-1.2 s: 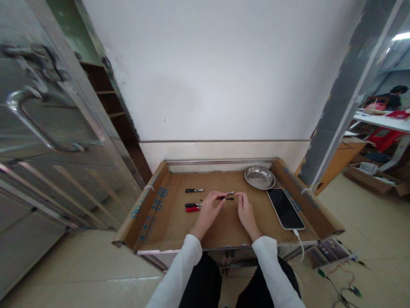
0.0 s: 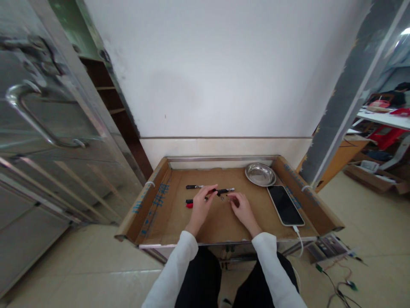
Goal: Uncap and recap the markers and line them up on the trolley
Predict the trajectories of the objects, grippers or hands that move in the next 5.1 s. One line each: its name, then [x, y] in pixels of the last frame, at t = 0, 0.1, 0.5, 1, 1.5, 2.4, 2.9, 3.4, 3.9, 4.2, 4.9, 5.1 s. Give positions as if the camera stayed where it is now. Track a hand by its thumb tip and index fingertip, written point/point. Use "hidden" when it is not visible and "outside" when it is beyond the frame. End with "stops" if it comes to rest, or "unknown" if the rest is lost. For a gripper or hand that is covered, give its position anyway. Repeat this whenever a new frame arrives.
black marker: [217, 194] [213, 190] [212, 191] [211, 192] [209, 193] [233, 196] [231, 190] [226, 188] [227, 189] stops
left hand: [216, 193]/[217, 187] [207, 187]/[208, 182] [184, 184]/[184, 182] [185, 187]/[183, 185] [207, 193]/[206, 192] [231, 201]/[233, 201] [229, 192]/[229, 191] [223, 187]/[225, 186] [223, 188]/[226, 187] [223, 188]/[226, 188] [227, 191]/[226, 189] [226, 194]/[225, 192]
right hand: [233, 202]/[228, 197] [233, 201]/[228, 196] [216, 200]/[212, 197] [207, 198]/[207, 197] [235, 197]/[234, 196] [243, 197]/[242, 204] [235, 188]/[235, 188] [230, 191]/[227, 188] [232, 190]/[229, 188] [232, 190]/[229, 188] [230, 192]/[227, 191] [234, 189]/[232, 188]

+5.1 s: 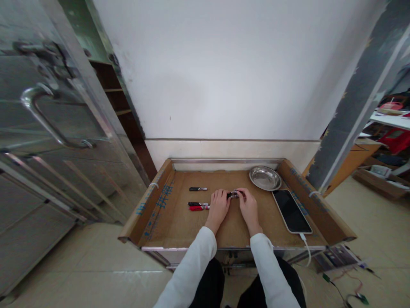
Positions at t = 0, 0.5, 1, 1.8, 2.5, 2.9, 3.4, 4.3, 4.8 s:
black marker: [232, 194] [232, 192] [231, 193] [200, 189] [199, 195] stops
black marker: [198, 204] [198, 204] [198, 204] [198, 204] [198, 204] [200, 205] [202, 201] [198, 195] [198, 195]
red marker: [199, 208] [199, 208] [199, 208] [199, 208] [199, 208] [201, 209] [203, 205] [198, 198] [198, 198]
left hand: [230, 197]/[229, 195] [230, 197]/[229, 194] [227, 196]/[228, 193] [200, 192]/[202, 189] [196, 198]/[199, 195] [195, 201]/[200, 199] [201, 207]/[206, 202] [224, 197]/[228, 197] [228, 194]/[231, 185]
right hand: [239, 192]/[236, 191] [241, 192]/[238, 191] [244, 192]/[240, 190] [231, 174]/[229, 172] [214, 174]/[211, 169] [214, 174]/[212, 171] [237, 188]/[233, 186] [237, 196]/[232, 195] [243, 193]/[236, 190]

